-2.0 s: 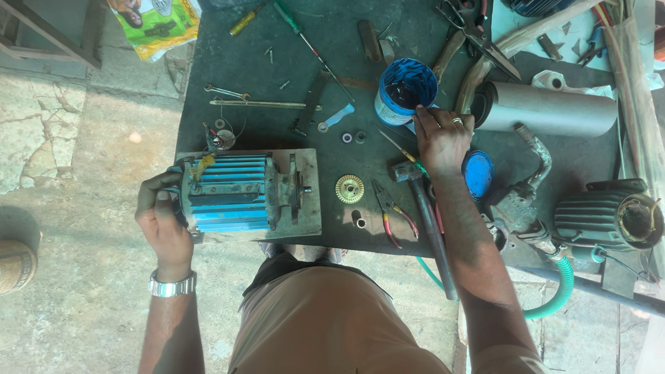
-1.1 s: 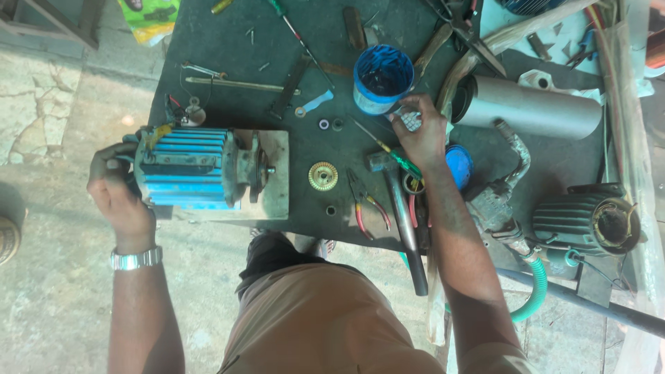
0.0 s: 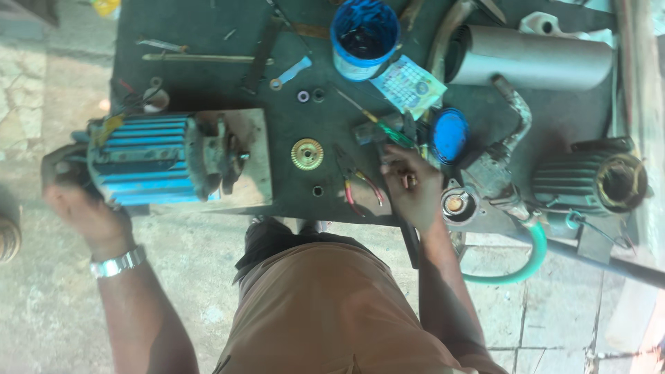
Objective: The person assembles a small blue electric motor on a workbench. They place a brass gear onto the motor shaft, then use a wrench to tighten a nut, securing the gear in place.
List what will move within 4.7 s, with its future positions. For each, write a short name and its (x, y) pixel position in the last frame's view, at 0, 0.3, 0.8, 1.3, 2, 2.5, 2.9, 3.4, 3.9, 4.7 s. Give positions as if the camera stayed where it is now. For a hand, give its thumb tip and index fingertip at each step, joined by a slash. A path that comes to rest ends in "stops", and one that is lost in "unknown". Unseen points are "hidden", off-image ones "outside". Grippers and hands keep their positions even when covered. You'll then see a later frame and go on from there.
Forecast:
blue electric motor on base plate: (156, 160) (156, 163) (150, 159) (139, 168) (142, 189) (143, 171) (149, 170) (147, 169) (149, 170) (143, 167)
tiny metal shaft key: hidden hidden hidden hidden hidden (254, 150) (252, 160) (243, 160) (249, 159) (233, 158)
left hand: (96, 166)/(91, 159) (82, 161)/(96, 153) (61, 150)/(79, 132) (62, 158)/(78, 140) (81, 186)/(86, 160) (67, 164)/(81, 146) (71, 163)/(85, 148) (71, 162)/(87, 149) (75, 162)/(87, 148) (77, 162)/(54, 131)
right hand: (387, 170)/(390, 150) (423, 173)/(432, 156) (299, 164)/(295, 145) (293, 168)/(290, 152) (288, 162)/(286, 150) (259, 156)/(264, 149) (257, 163)/(266, 151) (249, 165)/(258, 152) (254, 160)/(263, 148) (241, 161)/(245, 144)

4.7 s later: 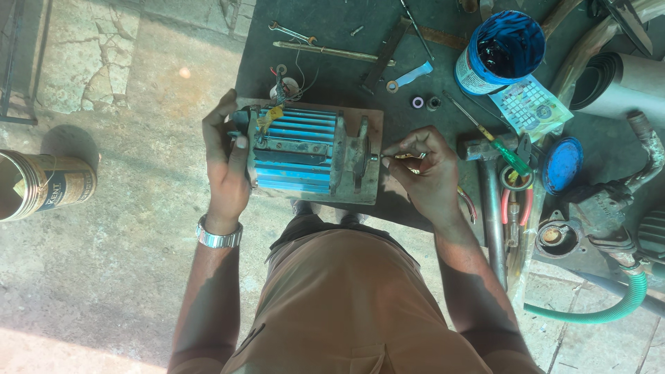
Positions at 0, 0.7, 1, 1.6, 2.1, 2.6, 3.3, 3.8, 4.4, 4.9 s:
left hand: (244, 137)/(229, 101) (221, 136)/(211, 85) (224, 134)/(209, 81) (229, 137)/(210, 83) (231, 136)/(210, 83) (232, 134)/(211, 82) (235, 134)/(212, 81) (236, 134)/(213, 80) (233, 129)/(214, 80) (234, 122)/(222, 79)
right hand: (388, 160)/(403, 145) (377, 156)/(387, 141) (376, 156)/(384, 142) (376, 156)/(384, 142) (373, 161)/(380, 140) (373, 159)/(381, 138) (379, 159)/(389, 138) stops

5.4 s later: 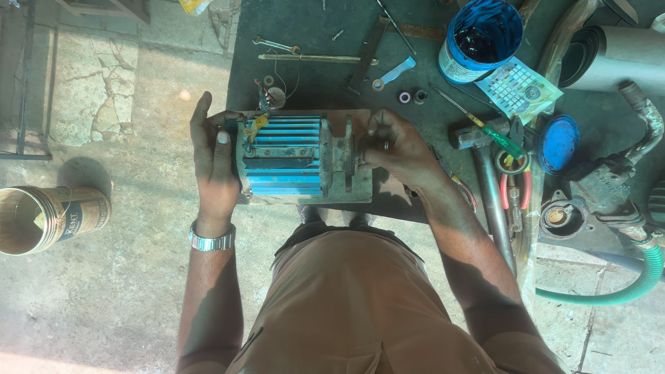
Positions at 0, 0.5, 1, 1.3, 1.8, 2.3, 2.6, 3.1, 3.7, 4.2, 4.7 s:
flat dark metal bar: (367, 56) (367, 56) (374, 49) (378, 44) (431, 95) (383, 125) (379, 124) (377, 124) (365, 184) (356, 190) (356, 190)
right hand: (365, 149)/(367, 133) (394, 93)/(402, 107) (359, 62)/(390, 26) (363, 58)/(383, 41) (400, 111)/(445, 82) (362, 145)/(385, 116) (359, 139)/(386, 115) (361, 135)/(389, 116) (364, 181)/(372, 163) (354, 184)/(366, 164) (353, 183)/(365, 164)

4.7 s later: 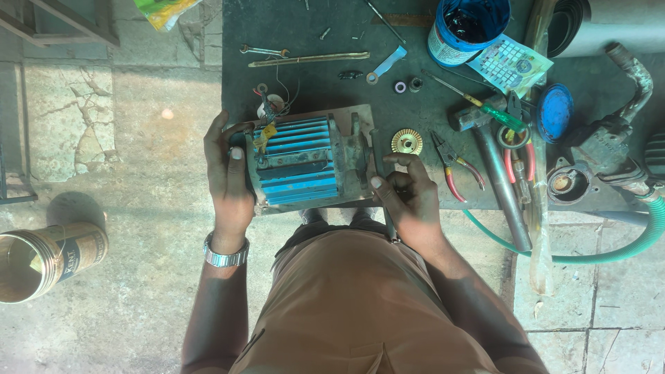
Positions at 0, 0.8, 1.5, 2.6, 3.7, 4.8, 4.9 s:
flat dark metal bar: (383, 185) (420, 170) (412, 156) (410, 155) (411, 156) (422, 135) (443, 112)
right hand: (376, 179)/(384, 159) (420, 175)/(419, 152) (423, 166)/(408, 144) (420, 166)/(407, 145) (422, 165)/(408, 147) (438, 143)/(430, 122) (451, 125)/(460, 92)

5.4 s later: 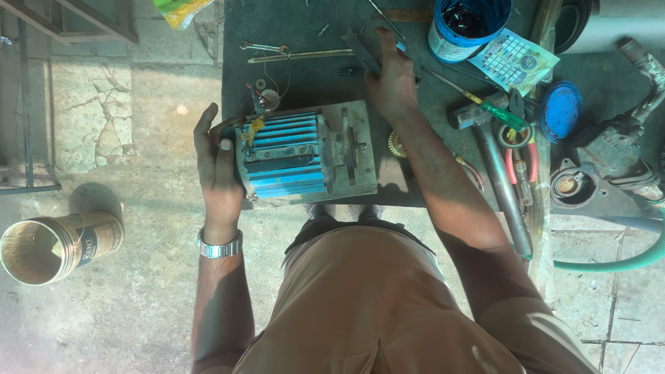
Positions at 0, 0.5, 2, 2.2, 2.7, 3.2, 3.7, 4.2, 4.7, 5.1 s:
brass gear: (399, 143) (399, 143) (413, 129) (405, 126) (393, 143) (383, 141) (373, 143) stops
flat dark metal bar: (366, 56) (353, 72) stops
left hand: (223, 141)/(210, 106) (228, 134)/(217, 98) (230, 128)/(219, 100) (229, 128)/(218, 99) (230, 129)/(221, 100) (232, 130)/(223, 100) (231, 130)/(223, 101) (233, 131)/(225, 102) (233, 131)/(226, 103) (207, 141)/(219, 106)
right hand: (367, 68)/(377, 27) (505, 100)/(495, 118) (413, 155)/(427, 96) (405, 157)/(416, 102) (400, 160)/(396, 121) (389, 166)/(389, 118) (377, 169)/(373, 125) (371, 171)/(368, 129) stops

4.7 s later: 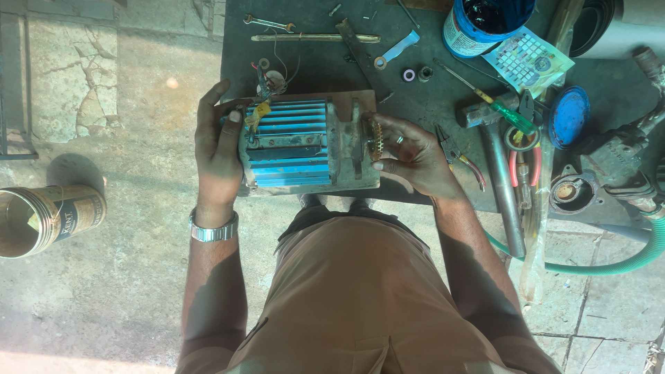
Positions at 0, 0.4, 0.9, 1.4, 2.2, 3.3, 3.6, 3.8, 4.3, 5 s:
left hand: (234, 115)/(227, 83) (207, 125)/(219, 86) (201, 119)/(237, 97) (199, 120)/(235, 95) (200, 121)/(234, 95) (207, 137)/(236, 97) (217, 139)/(235, 94) (213, 133)/(233, 92) (227, 136)/(245, 98) (227, 141)/(243, 101)
right hand: (375, 167)/(375, 119) (376, 165)/(374, 116) (376, 164)/(374, 114) (378, 162)/(376, 112) (379, 165)/(374, 114) (373, 167)/(368, 115) (377, 171)/(378, 112) (389, 145)/(390, 96) (414, 72)/(387, 45) (389, 73)/(353, 61)

